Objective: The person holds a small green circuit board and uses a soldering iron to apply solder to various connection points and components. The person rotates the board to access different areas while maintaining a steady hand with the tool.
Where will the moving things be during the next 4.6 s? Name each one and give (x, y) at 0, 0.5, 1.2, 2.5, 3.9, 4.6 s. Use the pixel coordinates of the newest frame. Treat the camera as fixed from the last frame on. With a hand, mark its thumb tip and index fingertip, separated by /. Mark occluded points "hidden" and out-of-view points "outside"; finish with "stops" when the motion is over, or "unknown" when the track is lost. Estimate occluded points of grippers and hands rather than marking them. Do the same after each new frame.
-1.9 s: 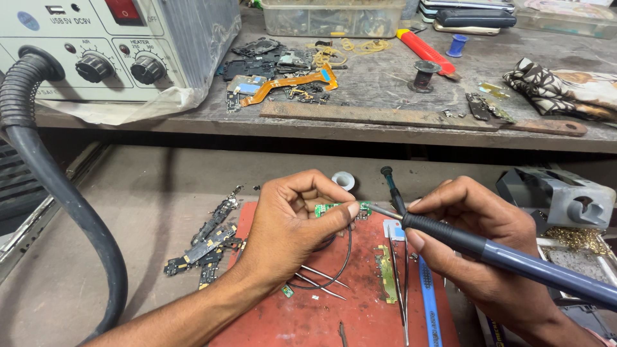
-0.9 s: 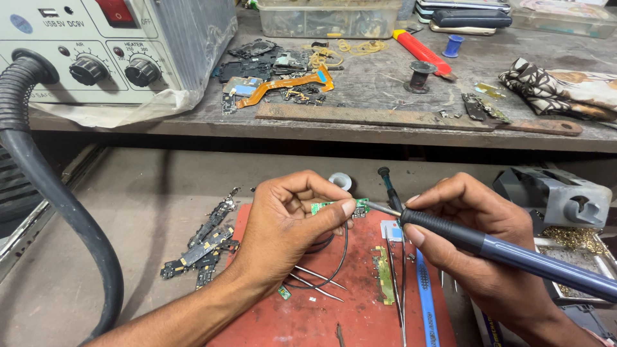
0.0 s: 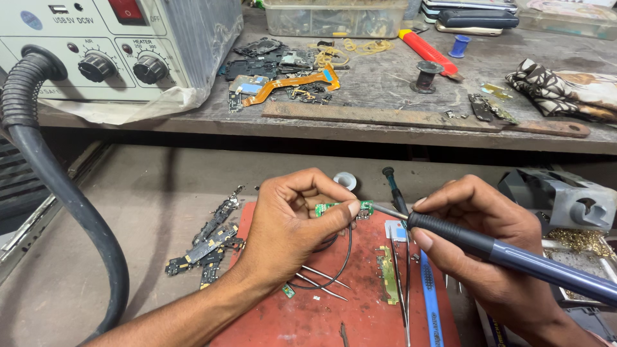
blue and black soldering iron: (496, 251) (495, 252) (496, 252) (496, 253) (501, 216) (503, 208)
right hand: (419, 235)/(421, 210) (423, 236)/(425, 212) (422, 236)/(421, 210) (419, 237)/(420, 211) (449, 206)/(445, 205) (455, 195)/(454, 211)

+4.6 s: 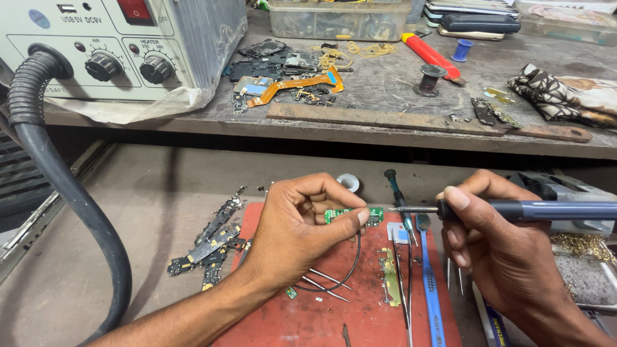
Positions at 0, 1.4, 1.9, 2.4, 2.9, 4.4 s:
blue and black soldering iron: (507, 210) (501, 220) (499, 223) (500, 232) (500, 257) (500, 266)
right hand: (459, 196)/(458, 212) (445, 210)/(447, 217) (438, 212)/(442, 214) (432, 218)/(438, 217) (430, 237)/(438, 218) (424, 245)/(431, 220)

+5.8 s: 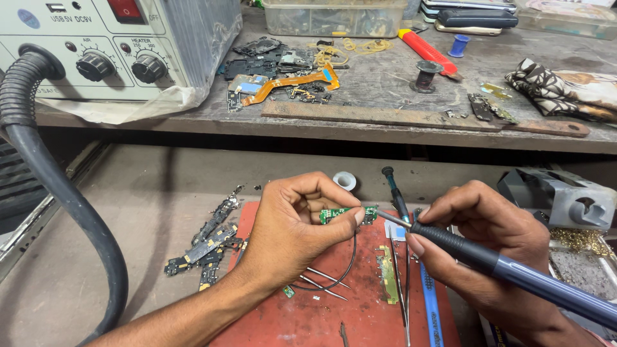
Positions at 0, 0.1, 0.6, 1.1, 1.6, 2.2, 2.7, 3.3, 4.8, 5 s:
blue and black soldering iron: (496, 265) (495, 264) (495, 265) (498, 263) (507, 247) (507, 255) (499, 273) (493, 273) (491, 275) (490, 276)
right hand: (419, 244)/(426, 219) (419, 244)/(426, 219) (418, 244)/(426, 221) (420, 243)/(428, 219) (438, 216)/(420, 198) (438, 225)/(448, 198) (423, 247)/(431, 223) (417, 252)/(425, 225) stops

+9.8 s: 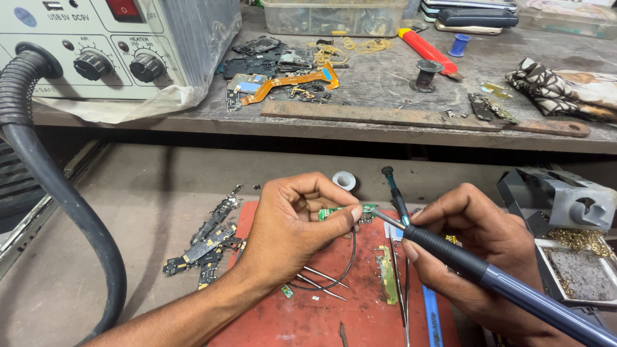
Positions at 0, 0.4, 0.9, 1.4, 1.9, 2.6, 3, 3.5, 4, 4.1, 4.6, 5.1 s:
small green circuit board with black wire: (342, 210) (342, 210) (341, 209) (341, 210) (341, 209) (342, 209) (359, 206) (360, 204) (357, 203) (358, 204) (368, 214) (375, 227)
blue and black soldering iron: (486, 276) (485, 275) (485, 276) (485, 275) (485, 276) (496, 273) (505, 269) (502, 265) (499, 263) (497, 267) (482, 252) (470, 248)
left hand: (355, 212)/(353, 210) (355, 213)/(352, 209) (354, 211)/(351, 209) (355, 212)/(352, 209) (354, 211)/(352, 209) (355, 211)/(355, 207) (358, 215)/(367, 197) (358, 216)/(368, 193) (358, 217)/(366, 193) (358, 217)/(365, 193) (365, 227)/(373, 207) (372, 240)/(384, 217)
right hand: (412, 249)/(422, 224) (411, 249)/(421, 226) (413, 251)/(420, 226) (412, 249)/(421, 224) (412, 249)/(421, 224) (421, 243)/(431, 219) (436, 229)/(449, 205) (439, 232)/(452, 208) (439, 235)/(450, 211) (436, 242)/(446, 216) (410, 231)/(415, 197) (394, 241)/(404, 194)

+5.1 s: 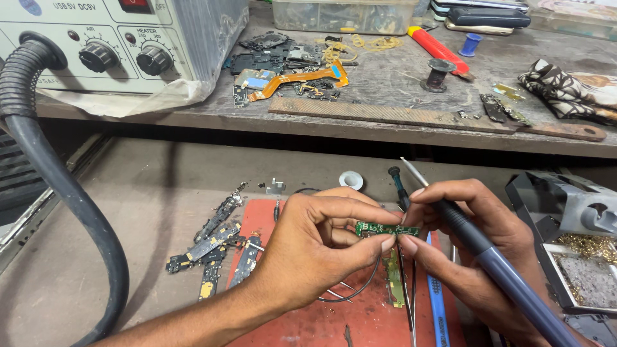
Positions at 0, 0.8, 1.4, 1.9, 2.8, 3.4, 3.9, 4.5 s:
small green circuit board with black wire: (388, 229) (395, 224) (396, 225) (399, 222) (401, 214) (402, 216) (407, 219) (409, 219)
blue and black soldering iron: (486, 254) (492, 246) (496, 243) (499, 243) (507, 239) (506, 238) (499, 240) (499, 240)
left hand: (385, 243)/(397, 220) (388, 247)/(396, 213) (387, 248)/(395, 206) (387, 248)/(394, 188) (385, 242)/(388, 182) (384, 241)/(394, 204) (387, 245)/(398, 207) (384, 245)/(389, 205)
right hand: (407, 244)/(418, 197) (418, 239)/(422, 197) (419, 237)/(420, 200) (424, 235)/(425, 199) (427, 224)/(434, 191) (427, 227)/(433, 191) (418, 233)/(425, 194) (422, 233)/(427, 195)

